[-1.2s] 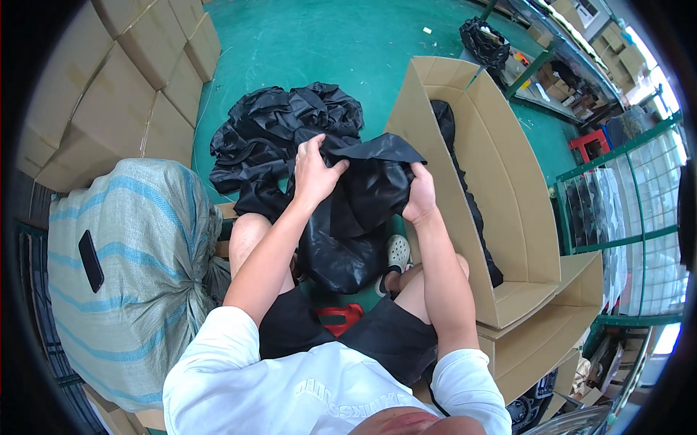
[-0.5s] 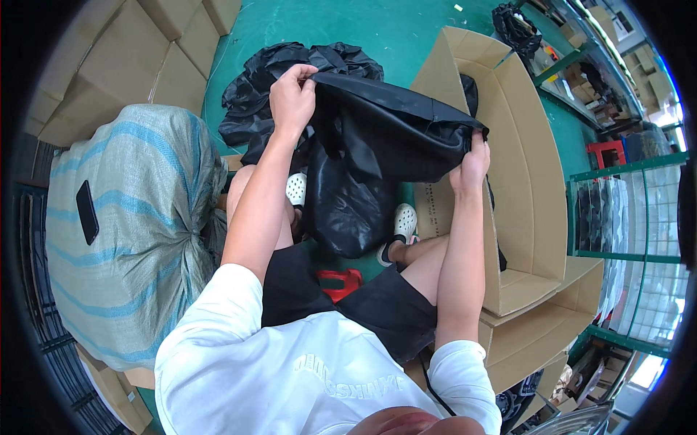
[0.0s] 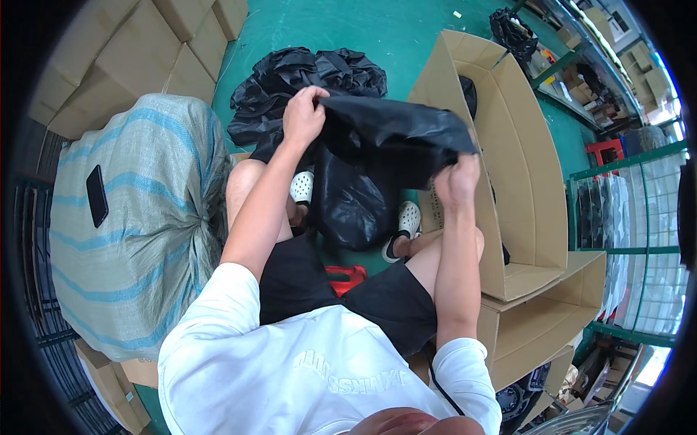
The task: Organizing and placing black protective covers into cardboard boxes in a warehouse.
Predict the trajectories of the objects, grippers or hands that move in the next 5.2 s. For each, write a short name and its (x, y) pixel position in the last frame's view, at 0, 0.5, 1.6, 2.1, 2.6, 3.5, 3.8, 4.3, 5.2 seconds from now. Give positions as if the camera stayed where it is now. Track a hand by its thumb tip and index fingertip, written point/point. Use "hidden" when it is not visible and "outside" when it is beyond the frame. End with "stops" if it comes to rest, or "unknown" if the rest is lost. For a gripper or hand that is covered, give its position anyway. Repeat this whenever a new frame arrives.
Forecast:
black protective cover: (394, 139) (373, 172) (372, 241) (366, 214) (349, 167) (371, 201) (362, 200) (347, 170) (384, 224)
left hand: (321, 103)/(321, 98) (340, 188)/(348, 193) (354, 231)/(368, 220) (357, 179)/(362, 175) (303, 119)/(315, 114) (329, 172)/(342, 172) (318, 147)/(335, 145) (284, 73)/(314, 75) (378, 232)/(411, 178)
right hand: (458, 136)/(447, 122) (411, 163)/(409, 156) (405, 226)/(398, 224) (391, 169)/(379, 157) (382, 198)/(373, 187) (429, 177)/(422, 170) (430, 180)/(421, 170) (387, 194)/(376, 179) (390, 211)/(379, 199)

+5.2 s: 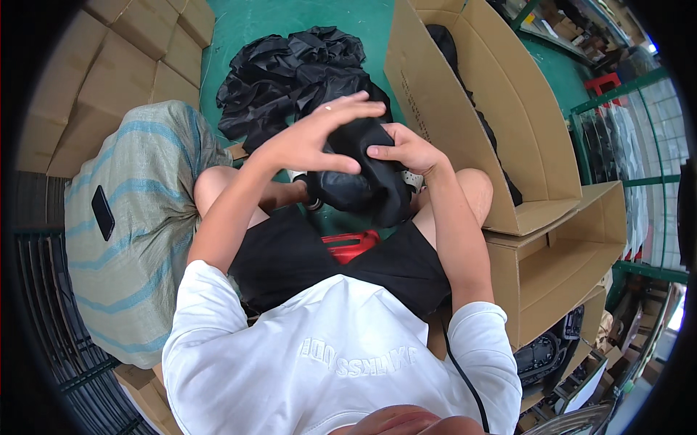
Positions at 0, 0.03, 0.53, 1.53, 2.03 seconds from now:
black protective cover: (367, 169) (371, 169) (363, 151) (350, 168) (325, 151)
left hand: (357, 172)/(379, 113) (360, 174)/(382, 115) (340, 126)/(320, 109) (327, 143)/(300, 138) (231, 116)/(241, 108)
right hand: (369, 153)/(357, 145) (369, 155)/(357, 147) (388, 159)/(374, 140) (365, 174)/(360, 161) (373, 136)/(367, 135)

